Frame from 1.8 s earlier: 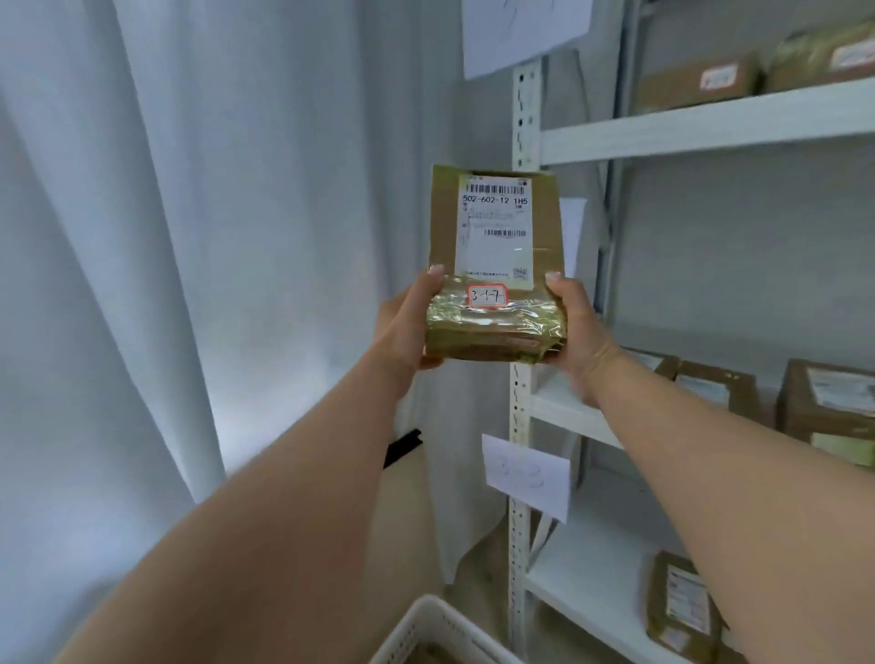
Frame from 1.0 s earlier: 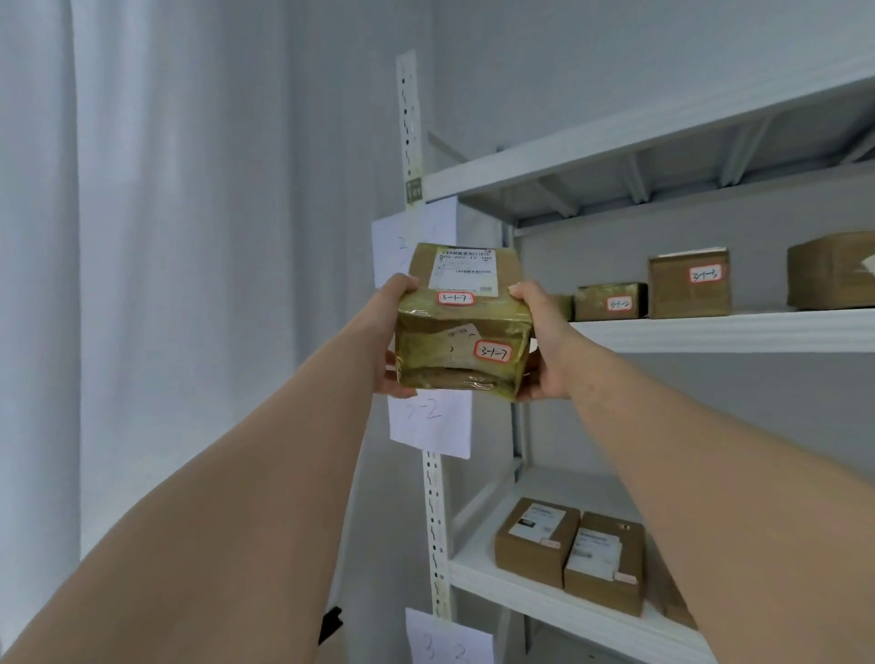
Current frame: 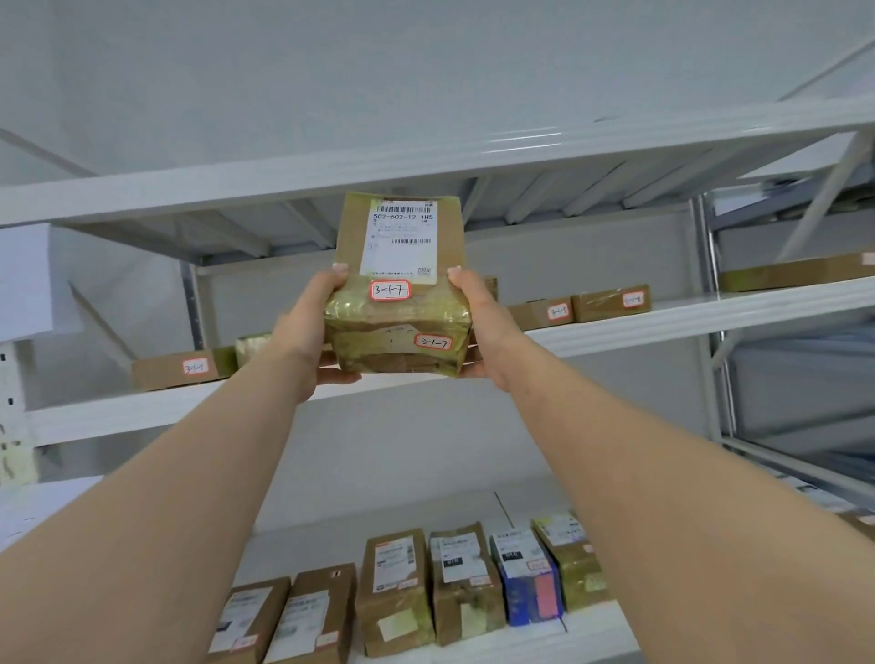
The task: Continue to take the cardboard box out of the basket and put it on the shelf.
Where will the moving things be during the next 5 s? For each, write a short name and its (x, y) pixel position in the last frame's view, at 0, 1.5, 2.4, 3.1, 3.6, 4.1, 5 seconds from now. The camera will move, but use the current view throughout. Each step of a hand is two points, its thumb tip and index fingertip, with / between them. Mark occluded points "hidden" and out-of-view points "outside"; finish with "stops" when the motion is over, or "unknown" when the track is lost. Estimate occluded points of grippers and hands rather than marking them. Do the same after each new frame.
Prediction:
yellow-taped cardboard box labeled 3-1-7: (398, 285) (685, 271) (687, 271) hidden hidden hidden hidden
left hand: (349, 271)/(364, 302) (634, 296)/(623, 285) (629, 302)/(616, 276) (87, 489)/(93, 424) unknown
right hand: (444, 272)/(431, 304) (751, 217)/(724, 259) (689, 279)/(734, 243) (209, 454)/(216, 408) outside outside outside

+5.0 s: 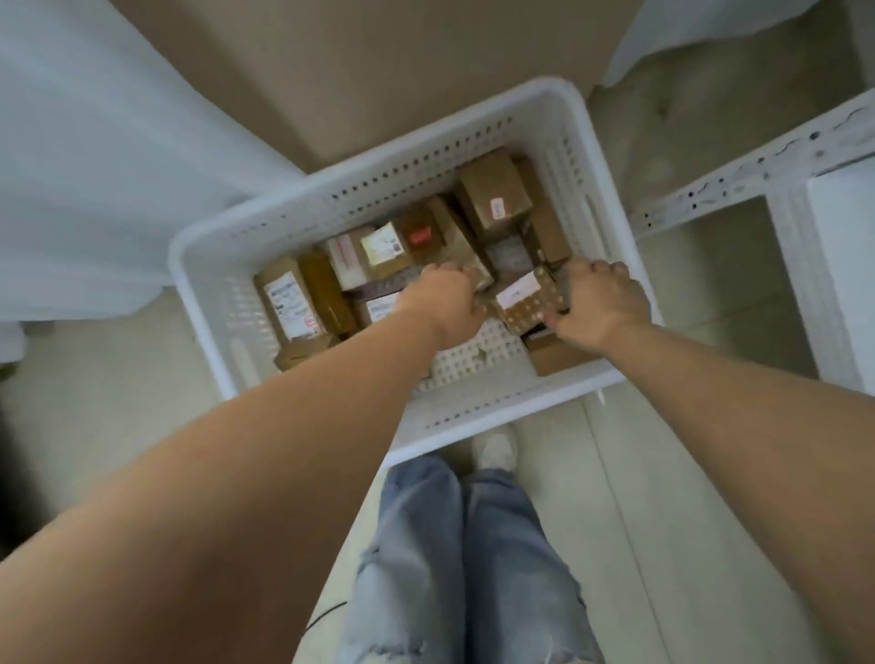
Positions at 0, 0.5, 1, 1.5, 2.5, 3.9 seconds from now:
small patterned cardboard box labeled 3-3-4: (526, 298) (507, 295) (511, 289) (495, 256) (553, 271) hidden
left hand: (479, 300)/(476, 271) (478, 314)/(479, 297) (464, 319)/(466, 295) (416, 251)/(409, 275) (485, 124)/(504, 185) unknown
right hand: (543, 311)/(571, 272) (490, 316)/(541, 255) (494, 321)/(560, 249) (489, 323)/(575, 186) (658, 174)/(556, 222) unknown

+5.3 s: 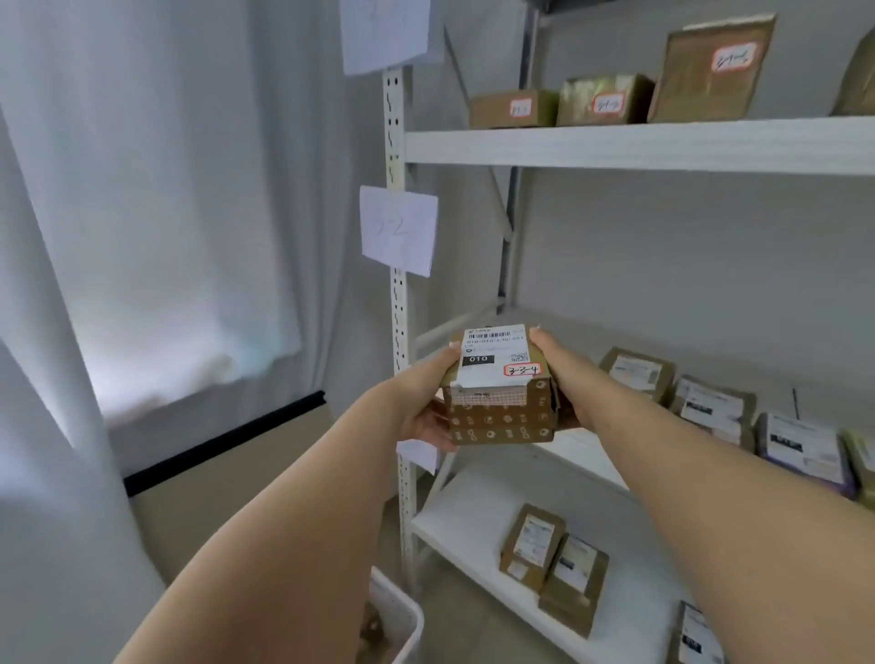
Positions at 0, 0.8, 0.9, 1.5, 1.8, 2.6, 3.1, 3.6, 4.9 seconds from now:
small patterned cardboard box labeled 3-3-4: (500, 386) outside outside outside (630, 639) (627, 619) (611, 613) stops
left hand: (466, 348)/(474, 390) (495, 618)/outside (513, 638)/outside (606, 646)/outside (609, 607)/(604, 607) (610, 607)/(601, 593) (561, 578)/(554, 564) (328, 635)/(326, 626) outside
right hand: (527, 327)/(512, 371) (548, 641)/outside outside outside (654, 629)/(658, 644) (647, 629)/(656, 630) (609, 595)/(615, 588) (394, 588)/(397, 581) outside/(292, 660)

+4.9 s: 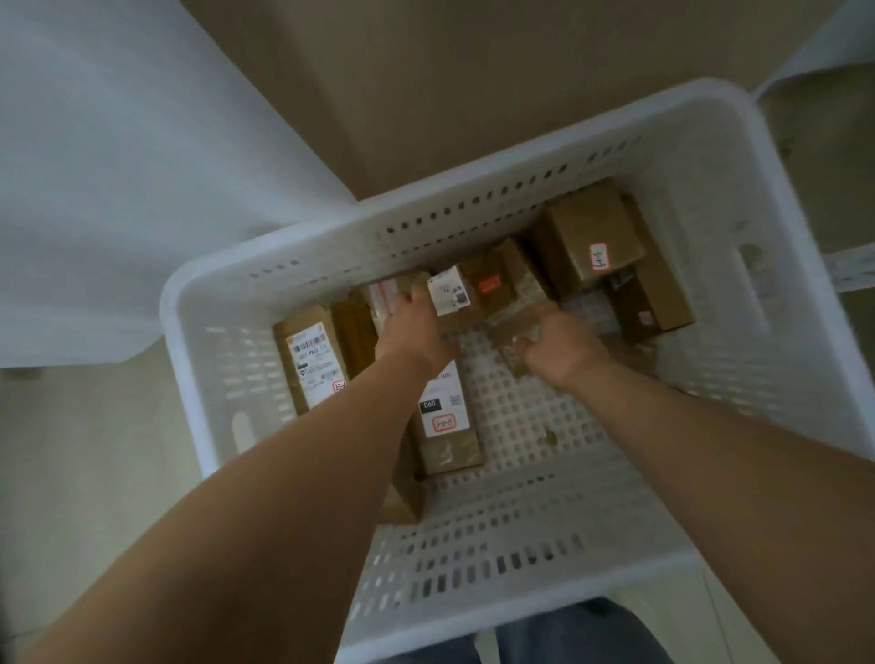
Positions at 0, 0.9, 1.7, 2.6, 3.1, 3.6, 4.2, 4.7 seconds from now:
small cardboard box labeled 3-3-10: (462, 290) (476, 314) (500, 328) (697, 311) hidden hidden hidden hidden
left hand: (455, 338)/(425, 273) (433, 291)/(440, 309) (459, 304)/(461, 299) (653, 175)/(626, 271) unknown
right hand: (514, 336)/(527, 315) (504, 272)/(500, 301) (536, 261)/(516, 293) (831, 190)/(738, 232) unknown

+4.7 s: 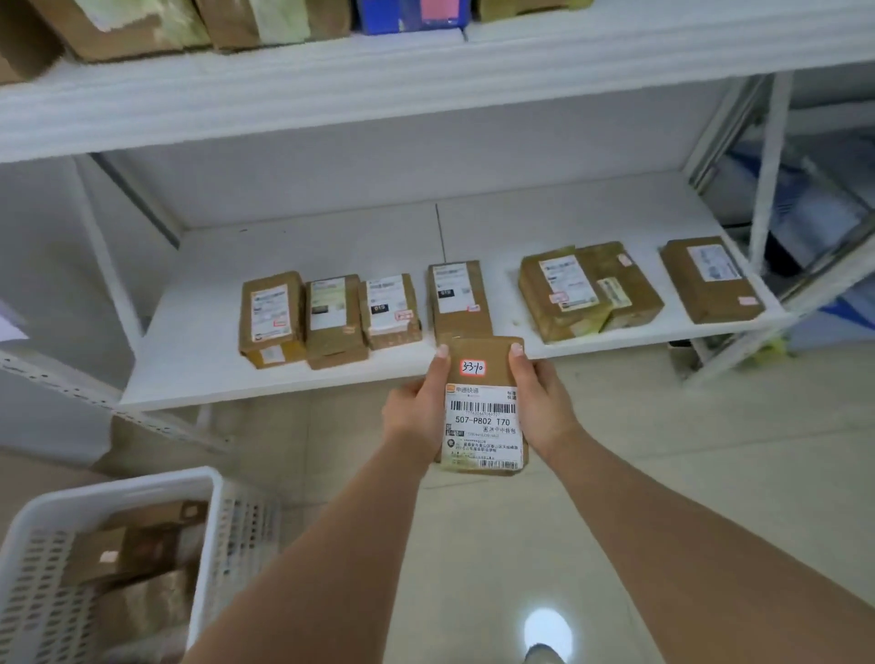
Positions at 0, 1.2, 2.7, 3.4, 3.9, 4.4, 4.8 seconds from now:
small cardboard box labeled 3-3-10: (481, 404) (669, 324) (683, 272) (681, 285) (681, 285) hidden hidden
left hand: (444, 346)/(458, 386) (646, 291)/(652, 307) (644, 301)/(634, 283) (649, 313)/(641, 301) (607, 320)/(600, 314) (343, 504)/(329, 479) outside
right hand: (511, 342)/(508, 367) (688, 289)/(666, 322) (691, 253)/(681, 269) (677, 302)/(676, 285) (632, 304)/(626, 289) (369, 470)/(361, 448) outside/(130, 663)

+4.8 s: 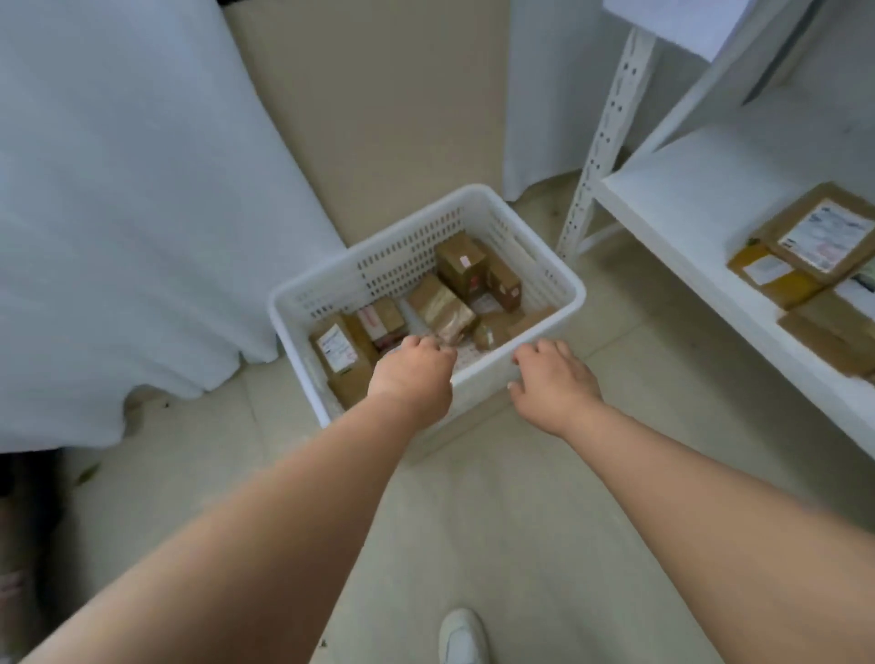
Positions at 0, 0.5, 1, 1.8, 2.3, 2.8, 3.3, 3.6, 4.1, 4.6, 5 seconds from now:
flat cardboard box labeled 3-3-1: (354, 385) (354, 385) (354, 385) (373, 392) (389, 288) (404, 258) (400, 268) (390, 298) (395, 251) (415, 227) (454, 226)
left hand: (441, 373)/(448, 351) (341, 336)/(347, 332) (342, 357)/(345, 348) (359, 380)/(360, 360) (360, 302)/(362, 278) (366, 246)/(363, 245) (367, 248)/(372, 262) (382, 269)/(393, 258) (341, 222)/(327, 222) (381, 223)/(390, 235) (418, 214)/(425, 230)
right hand: (509, 374)/(517, 351) (423, 303)/(425, 292) (391, 342)/(395, 334) (395, 373)/(398, 375) (418, 263)/(426, 294) (434, 235)/(439, 237) (433, 249)/(456, 242) (413, 290)/(405, 271) (411, 244)/(414, 260) (431, 209)/(429, 237) (475, 201)/(475, 233)

